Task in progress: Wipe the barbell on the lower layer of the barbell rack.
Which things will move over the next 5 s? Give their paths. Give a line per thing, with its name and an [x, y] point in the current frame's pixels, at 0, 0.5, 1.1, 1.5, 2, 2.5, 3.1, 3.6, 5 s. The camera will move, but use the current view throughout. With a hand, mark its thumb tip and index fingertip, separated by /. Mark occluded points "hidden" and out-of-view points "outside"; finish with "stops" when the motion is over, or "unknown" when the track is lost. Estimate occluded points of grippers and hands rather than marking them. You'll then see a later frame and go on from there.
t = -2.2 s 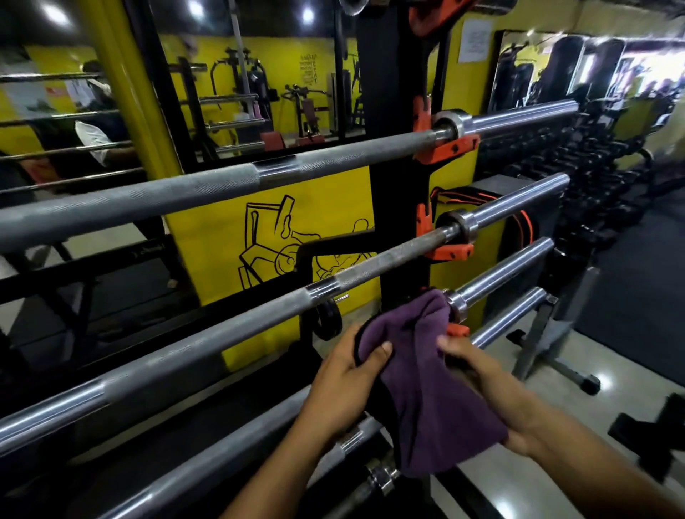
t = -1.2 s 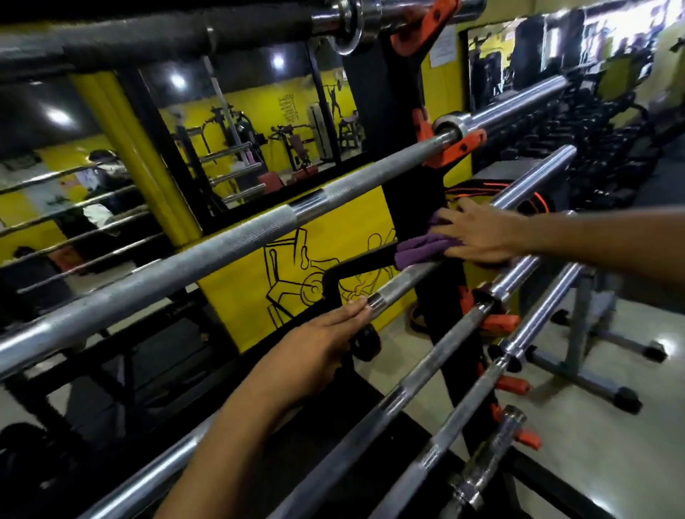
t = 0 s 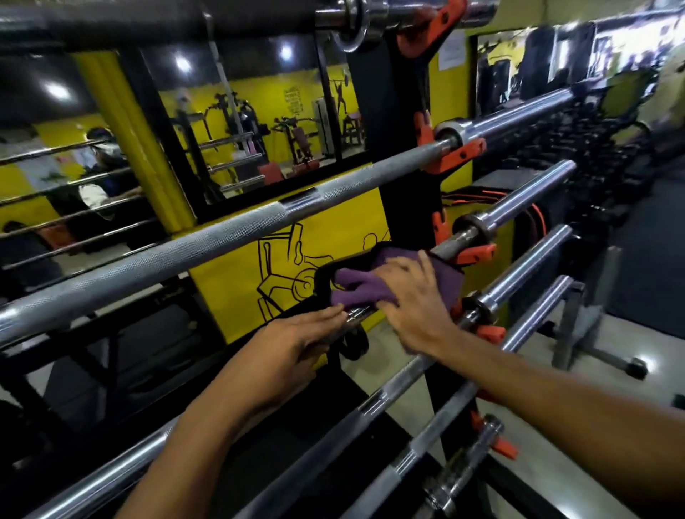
purple cloth: [392, 276] [402, 275] [382, 287] [404, 264] [439, 356] [393, 292] [376, 305] [414, 264] [322, 332]
left hand: [324, 348]/[350, 307] [327, 354]/[349, 312] [324, 347]/[338, 309] [335, 343]/[341, 310] [304, 365]/[335, 317] [298, 364]/[327, 323] [307, 363]/[327, 326] [305, 370]/[299, 330] [107, 456]/[50, 452]
right hand: [378, 303]/[374, 279] [404, 277]/[389, 261] [395, 294]/[382, 272] [410, 285]/[400, 267] [484, 321]/[450, 327] [421, 275]/[392, 284] [413, 274]/[379, 288] [426, 250]/[397, 274] [351, 360]/[290, 343]

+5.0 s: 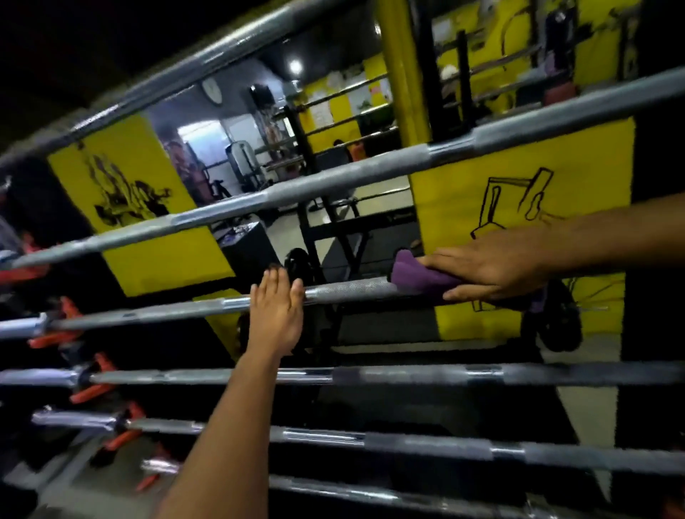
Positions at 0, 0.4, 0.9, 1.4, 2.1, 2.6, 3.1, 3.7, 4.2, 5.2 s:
purple cloth: [433, 276] [376, 284] [371, 289] [340, 291] [400, 281] [337, 268] [322, 281] [248, 291] [284, 285] [188, 343]
left hand: [293, 283]/[278, 268] [262, 283]/[245, 267] [261, 286]/[246, 269] [262, 286]/[244, 269] [263, 287]/[246, 270] [215, 318]/[218, 286] [190, 313]/[215, 295] [162, 301]/[201, 303] [171, 306]/[193, 301] [162, 330]/[166, 278]
right hand: [445, 311]/[406, 273] [394, 307]/[369, 270] [399, 308]/[368, 274] [356, 302]/[331, 268] [386, 300]/[372, 260] [324, 270]/[336, 247] [300, 283]/[322, 280] [228, 316]/[234, 286] [268, 289]/[292, 279] [195, 332]/[192, 318]

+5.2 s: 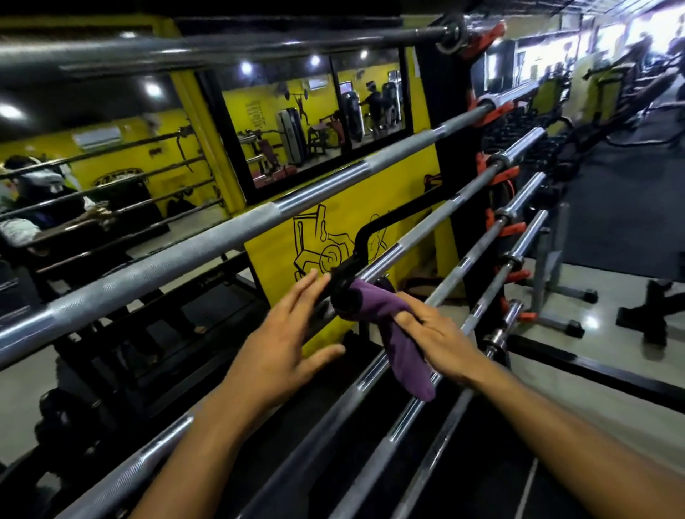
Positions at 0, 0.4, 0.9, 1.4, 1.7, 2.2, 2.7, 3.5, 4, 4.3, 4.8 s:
purple cloth: [390, 327] [469, 309] [512, 263] [464, 222] [447, 208] [447, 208] [448, 208] hidden hidden hidden [432, 217]
left hand: [344, 349]/[332, 273] [450, 285]/[445, 269] [538, 288]/[543, 253] [413, 250]/[424, 219] [410, 245]/[424, 218] [411, 243]/[427, 215] [412, 242]/[428, 215] unknown
right hand: [391, 310]/[374, 302] [503, 270]/[495, 263] [548, 270]/[521, 259] unknown

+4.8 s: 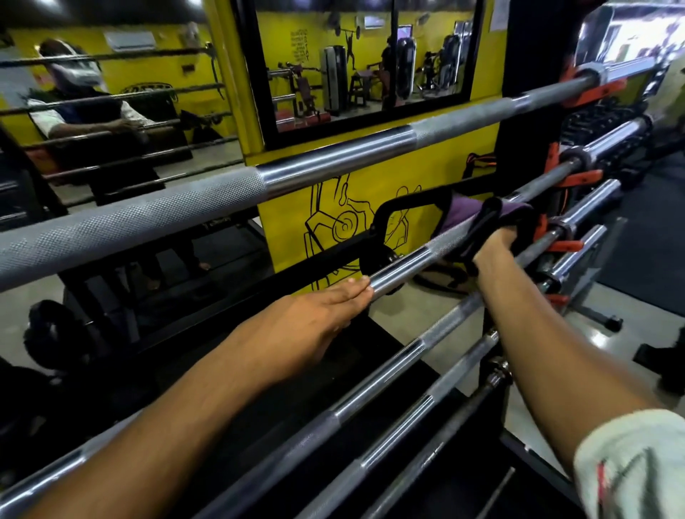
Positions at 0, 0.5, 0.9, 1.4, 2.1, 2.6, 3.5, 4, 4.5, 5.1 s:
purple cloth: [479, 220] [430, 290] [437, 311] [395, 262] [400, 273] [354, 316] [310, 333] [237, 341] [165, 422] [230, 377]
left hand: [341, 319]/[379, 282] [323, 339]/[365, 299] [219, 393]/[280, 350] [211, 396]/[272, 351] [226, 395]/[272, 348] [222, 397]/[267, 351] outside/[39, 450] outside outside outside
right hand: [501, 222]/[469, 226] [464, 253]/[429, 262] [477, 290]/[450, 286] [444, 240]/[420, 246] [439, 247]/[406, 255] [395, 276]/[370, 284] [289, 329]/[297, 298] [197, 322]/[229, 295] [107, 424]/[154, 386] [180, 368]/[217, 347]

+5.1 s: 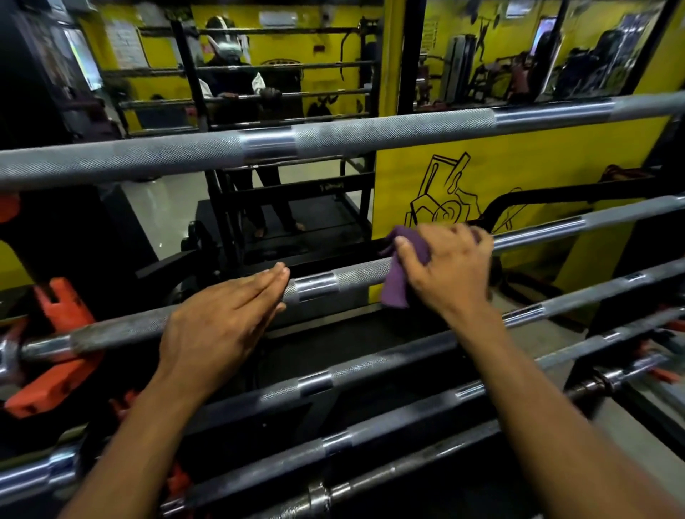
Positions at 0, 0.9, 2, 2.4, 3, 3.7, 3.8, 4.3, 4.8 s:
purple cloth: [415, 262] [315, 290] outside outside hidden hidden hidden outside [153, 420]
left hand: [274, 304]/[279, 268] [204, 325]/[206, 286] [254, 440]/[240, 375] outside unknown
right hand: [391, 242]/[404, 243] [290, 276]/[310, 268] [435, 473]/[447, 481] outside unknown

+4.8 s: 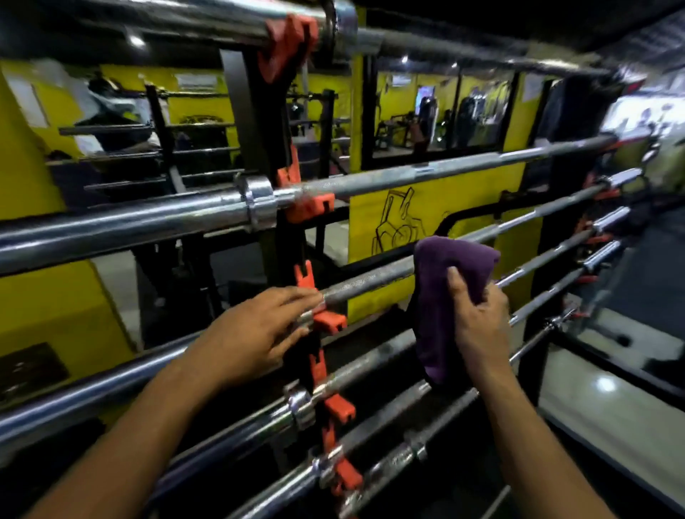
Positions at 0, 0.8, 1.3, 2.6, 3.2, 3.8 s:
purple cloth: [445, 300] [348, 292] [379, 274] [423, 356] [495, 334] [455, 243]
left hand: [309, 322]/[322, 298] [312, 311]/[319, 282] [314, 318]/[318, 273] [403, 312]/[405, 296] [483, 330]/[499, 307] [378, 287]/[412, 266]
right hand: [446, 267]/[449, 269] [347, 300]/[343, 283] [363, 275]/[364, 269] [413, 309]/[405, 303] [514, 322]/[477, 312] [490, 243]/[457, 242]

